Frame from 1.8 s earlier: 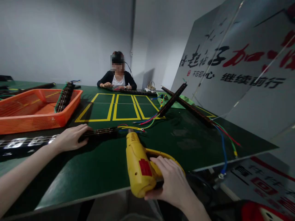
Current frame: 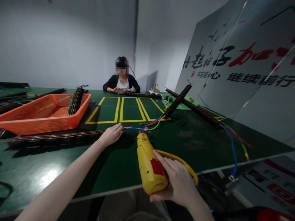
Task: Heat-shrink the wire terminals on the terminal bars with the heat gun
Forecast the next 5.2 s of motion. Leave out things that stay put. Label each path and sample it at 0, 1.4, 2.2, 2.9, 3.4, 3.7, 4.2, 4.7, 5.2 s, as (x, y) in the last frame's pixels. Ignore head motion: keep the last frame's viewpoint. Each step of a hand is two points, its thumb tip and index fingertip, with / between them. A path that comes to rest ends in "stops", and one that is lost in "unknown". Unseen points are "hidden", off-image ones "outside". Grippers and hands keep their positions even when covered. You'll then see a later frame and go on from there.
yellow heat gun: (150, 164) (135, 168) (146, 164) (131, 169) (154, 169) (157, 168) (145, 166) (129, 164) (140, 165)
left hand: (123, 131)/(124, 131) (123, 132)/(127, 131) (125, 124)/(126, 126) (125, 126)/(123, 129) (123, 128)/(123, 128) (125, 125)/(122, 129) (118, 124)/(117, 128) stops
right hand: (150, 205)/(155, 149) (154, 165)/(157, 172) (162, 167)/(165, 171) (149, 168)/(154, 172) (172, 165)/(174, 171) (172, 166)/(165, 161) (144, 209)/(150, 149) (120, 209)/(131, 149) (134, 207)/(143, 148)

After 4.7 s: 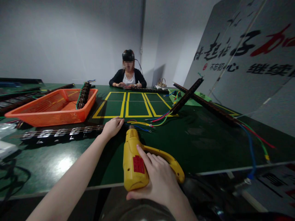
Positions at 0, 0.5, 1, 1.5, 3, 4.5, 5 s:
yellow heat gun: (135, 160) (146, 162) (152, 166) (136, 161) (149, 164) (159, 172) (142, 172)
long black terminal bar with colored wires: (76, 132) (76, 132) (75, 132) (75, 132) (77, 132) (82, 132) (77, 132)
left hand: (124, 120)/(123, 125) (124, 121)/(123, 125) (125, 120)/(124, 125) (125, 120)/(124, 125) (129, 123)/(128, 126) (146, 127)/(144, 129) (144, 119)/(142, 120)
right hand: (126, 203)/(137, 144) (139, 202)/(149, 145) (146, 202)/(157, 149) (125, 201)/(139, 144) (138, 200)/(154, 147) (159, 208)/(162, 155) (136, 215)/(142, 153)

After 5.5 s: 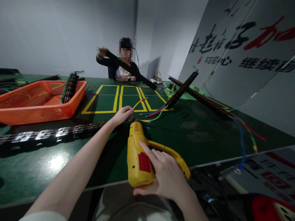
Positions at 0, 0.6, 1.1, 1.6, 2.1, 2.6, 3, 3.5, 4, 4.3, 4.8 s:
yellow heat gun: (140, 155) (150, 154) (131, 158) (144, 154) (149, 153) (136, 156) (132, 158) (147, 155) (133, 156) (130, 158) (135, 159)
left hand: (135, 110)/(133, 113) (134, 110)/(134, 113) (135, 111)/(134, 114) (135, 112)/(133, 114) (135, 112)/(133, 114) (135, 111)/(133, 114) (135, 112)/(134, 115) (134, 112)/(133, 115) (135, 113)/(134, 115) (134, 110)/(134, 114) (129, 116)/(128, 116)
right hand: (133, 196)/(141, 140) (143, 188)/(154, 139) (122, 201)/(134, 142) (137, 193)/(147, 138) (142, 186)/(153, 138) (125, 196)/(139, 140) (123, 203)/(134, 142) (140, 193)/(152, 141) (123, 197)/(137, 141) (120, 200)/(133, 143) (126, 203)/(138, 144)

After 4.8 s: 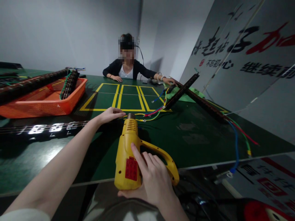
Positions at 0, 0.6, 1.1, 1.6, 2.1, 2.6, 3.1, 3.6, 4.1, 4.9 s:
yellow heat gun: (129, 157) (129, 156) (129, 157) (146, 150) (135, 155) (124, 155) (144, 150) (135, 155) (137, 153) (152, 150)
long black terminal bar with colored wires: (59, 128) (58, 128) (58, 128) (58, 127) (58, 128) (58, 129) (58, 129) (60, 128) (59, 129) (68, 123)
left hand: (126, 114)/(125, 115) (124, 121)/(125, 122) (125, 122)/(124, 123) (125, 121)/(125, 123) (125, 118)/(124, 121) (125, 114)/(124, 118) (125, 117)/(124, 120) (126, 117)/(125, 120) (126, 117)/(125, 120) (117, 121)/(114, 109)
right hand: (116, 199)/(132, 143) (118, 200)/(133, 142) (118, 203)/(133, 142) (138, 182)/(152, 138) (124, 194)/(140, 142) (111, 199)/(127, 141) (136, 183)/(150, 138) (124, 194)/(140, 141) (127, 193)/(141, 140) (146, 181)/(156, 136)

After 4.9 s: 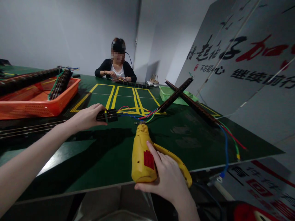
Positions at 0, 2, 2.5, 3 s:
yellow heat gun: (144, 154) (126, 148) stops
long black terminal bar with colored wires: (53, 126) (170, 93) (168, 90) (168, 91)
long black terminal bar with colored wires: (29, 80) (29, 80) (29, 80) outside
right hand: (134, 189)/(148, 141) (176, 99)/(183, 99) (169, 94)/(174, 92) unknown

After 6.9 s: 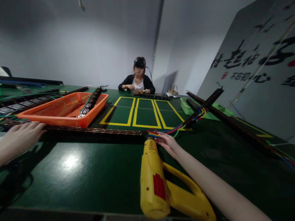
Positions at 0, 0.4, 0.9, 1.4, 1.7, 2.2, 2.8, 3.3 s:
yellow heat gun: (154, 178) (154, 178) (154, 182) (177, 196) (174, 192) (157, 183) (177, 184) (173, 182)
long black terminal bar with colored wires: (88, 132) (88, 133) (88, 136) (84, 137) (82, 137) (83, 138) (86, 137) (87, 138)
left hand: (45, 131)/(50, 127) (112, 133)/(116, 130) (146, 138)/(148, 131) (145, 139)/(148, 132) (145, 139)/(148, 132) (144, 139)/(148, 132) (144, 139)/(147, 131) (143, 140)/(145, 131)
right hand: (159, 131)/(156, 132) (163, 164)/(163, 147) (173, 185)/(171, 193) (202, 200)/(192, 199) (199, 200)/(188, 196) (184, 195)/(175, 195) (204, 192)/(196, 193) (202, 197)/(199, 200)

